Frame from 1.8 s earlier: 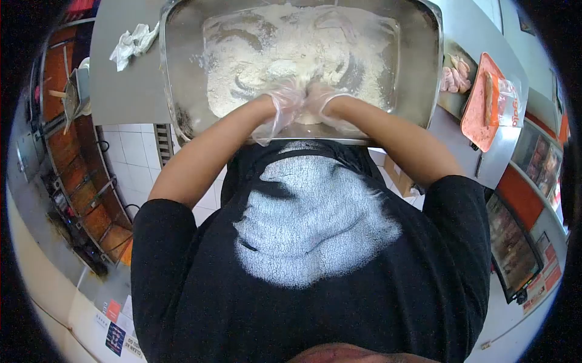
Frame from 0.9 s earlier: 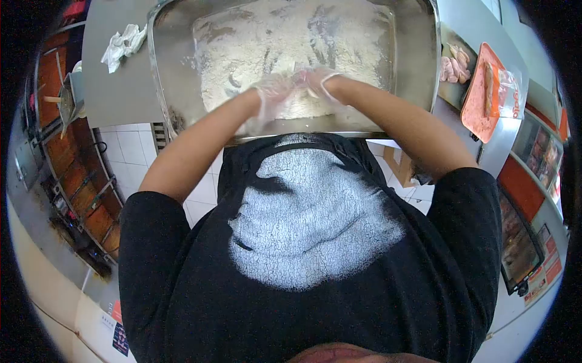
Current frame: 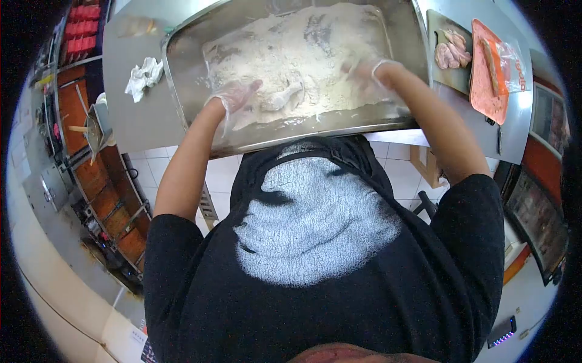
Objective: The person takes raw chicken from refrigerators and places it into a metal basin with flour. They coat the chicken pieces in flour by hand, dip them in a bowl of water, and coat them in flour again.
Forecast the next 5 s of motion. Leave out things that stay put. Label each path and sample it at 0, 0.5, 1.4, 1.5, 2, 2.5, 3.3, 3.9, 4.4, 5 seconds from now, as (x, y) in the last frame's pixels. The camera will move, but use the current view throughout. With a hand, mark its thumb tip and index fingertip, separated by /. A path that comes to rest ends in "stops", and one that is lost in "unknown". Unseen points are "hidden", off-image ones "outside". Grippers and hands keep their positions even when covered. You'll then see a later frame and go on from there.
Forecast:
chicken drumstick: (282, 98) (281, 76) (292, 101) (292, 90) (296, 80) (300, 69) (262, 2) outside outside outside
left hand: (262, 88)/(254, 84) (274, 87)/(271, 82) (279, 113)/(283, 103) (285, 103)/(290, 93) (279, 75)/(282, 82) (268, 58)/(272, 62) (241, 68)/(235, 56) (237, 68)/(232, 57) stops
right hand: (345, 86)/(351, 70) (292, 93)/(315, 78) (284, 87)/(293, 96) (284, 78)/(296, 86) (338, 60)/(347, 56) (301, 68)/(305, 67) (319, 5)/outside outside outside outside

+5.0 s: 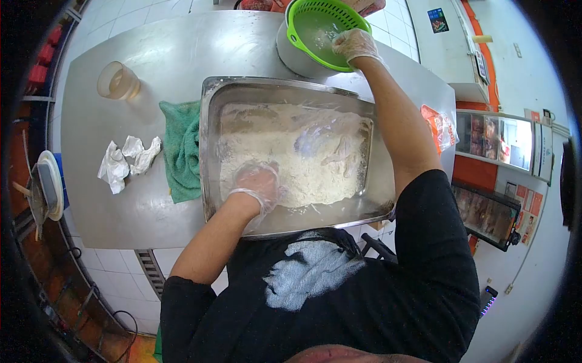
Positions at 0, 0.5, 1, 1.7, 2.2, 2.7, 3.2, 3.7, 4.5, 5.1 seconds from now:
chicken drumstick: (327, 39) (324, 33) (335, 38) (360, 51) (266, 179) (266, 179) (266, 179) (268, 191) (258, 181) (258, 181)
left hand: (283, 189)/(270, 172) (279, 188)/(269, 176) (281, 189)/(270, 177) (272, 175)/(259, 165) (243, 130)/(233, 121) (249, 218)/(244, 213) (242, 208)/(240, 207) (259, 199)/(263, 199) (331, 193)/(321, 188) (327, 185)/(314, 174)
right hand: (336, 47)/(340, 44) (337, 31)/(344, 24) outside (374, 22)/(385, 26) (309, 147)/(304, 138) (298, 217)/(292, 204) (315, 188)/(305, 180) (309, 193)/(297, 187) (336, 177)/(332, 177) (350, 152)/(342, 143)

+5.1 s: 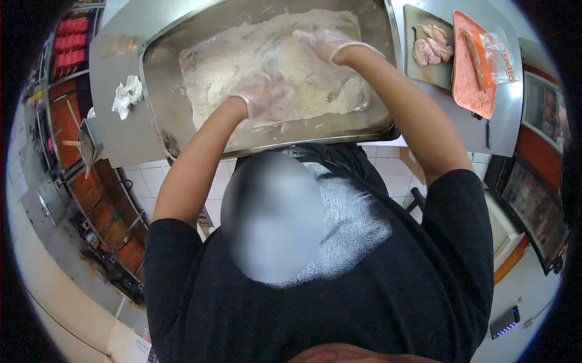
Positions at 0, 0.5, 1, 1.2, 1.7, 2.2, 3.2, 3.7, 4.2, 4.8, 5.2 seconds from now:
chicken wing: hidden hidden (303, 88) (295, 80) (303, 73) (321, 76) (318, 62) (323, 50) (330, 52) (324, 44) (329, 54)
left hand: (284, 87)/(277, 77) (273, 110)/(269, 102) (301, 63)/(307, 79) (283, 48)/(305, 62) (296, 62)/(297, 65) (284, 86)/(270, 77) (237, 64)/(247, 66) (171, 81)/(182, 74) (182, 83)/(189, 78) (178, 91)/(185, 85) (179, 90)/(188, 84)
right hand: (299, 41)/(304, 36) (321, 77)/(326, 71) (304, 61)/(303, 77) (300, 52)/(302, 55) (305, 59)/(305, 53) (328, 70)/(327, 65) (321, 62)/(325, 61) (344, 61)/(348, 54) (335, 66)/(348, 68) (339, 44)/(343, 39) (335, 62)/(342, 59)

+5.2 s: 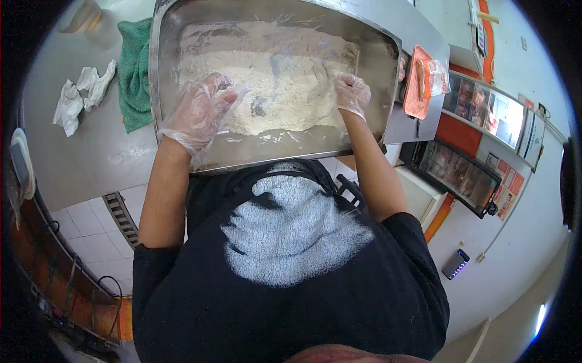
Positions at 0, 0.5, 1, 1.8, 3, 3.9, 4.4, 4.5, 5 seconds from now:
chicken wing: (331, 74) (328, 73) (336, 80) (338, 79) (335, 53) (397, 17) outside outside outside
right hand: (336, 82)/(340, 81) (321, 81)/(332, 74) (343, 87)/(345, 80) (334, 96)/(337, 94) (327, 62)/(335, 50) (417, 17)/(419, 14) outside outside outside

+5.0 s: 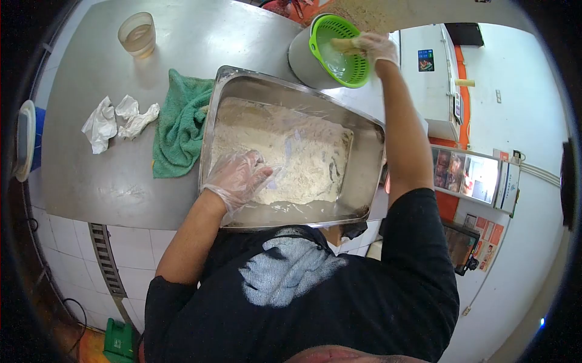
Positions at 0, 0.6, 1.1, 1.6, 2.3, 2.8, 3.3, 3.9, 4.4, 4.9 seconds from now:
chicken drumstick: hidden hidden (248, 166) (248, 166) (248, 166) (278, 188) (289, 182) (264, 193) (291, 168) (291, 168)
chicken wing: (346, 45) (303, 114) (273, 168) (273, 168) (273, 168) (301, 187) (326, 183) (329, 178) (331, 174) (331, 174)
left hand: (271, 170)/(256, 164) (266, 159)/(256, 154) (230, 131)/(222, 130) (273, 166)/(258, 145) (271, 164)/(265, 150) (297, 183)/(274, 182) (304, 182)/(294, 177) (279, 184)/(260, 164) (288, 218)/(275, 208) (288, 198)/(280, 196)
right hand: (357, 42)/(361, 36) (450, 40)/(450, 39) (345, 142)/(343, 132) (301, 213)/(293, 198) (314, 165)/(304, 156) (315, 176)/(309, 180) (335, 171)/(319, 172) (316, 194)/(304, 192) (329, 205)/(328, 199) (309, 216)/(306, 203)

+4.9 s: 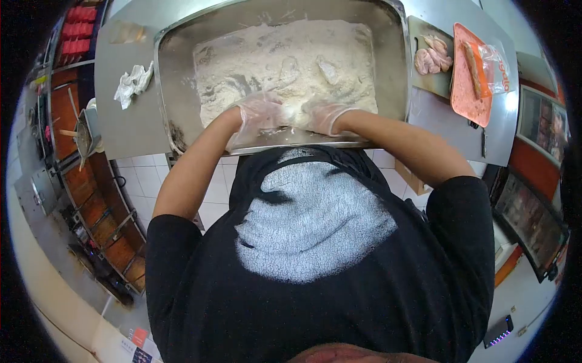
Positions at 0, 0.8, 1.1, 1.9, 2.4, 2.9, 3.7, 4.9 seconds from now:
chicken drumstick: (287, 73) (287, 73) (297, 109) (312, 48) (288, 98) (283, 92) hidden hidden
chicken wing: (327, 71) (329, 95) (330, 102) hidden hidden (199, 63) stops
left hand: (279, 108)/(276, 108) (301, 55)/(295, 41) (314, 86)/(312, 87) (302, 30)/(301, 43) (239, 60)/(241, 62) (272, 95)/(268, 99) (247, 77)/(240, 84) (250, 104)/(243, 102)
right hand: (299, 128)/(309, 115) (333, 43)/(336, 41) (328, 87)/(329, 84) (311, 18)/(311, 32) (313, 48)/(318, 49) (291, 97)/(311, 88) (306, 58)/(305, 55) (273, 97)/(268, 88)

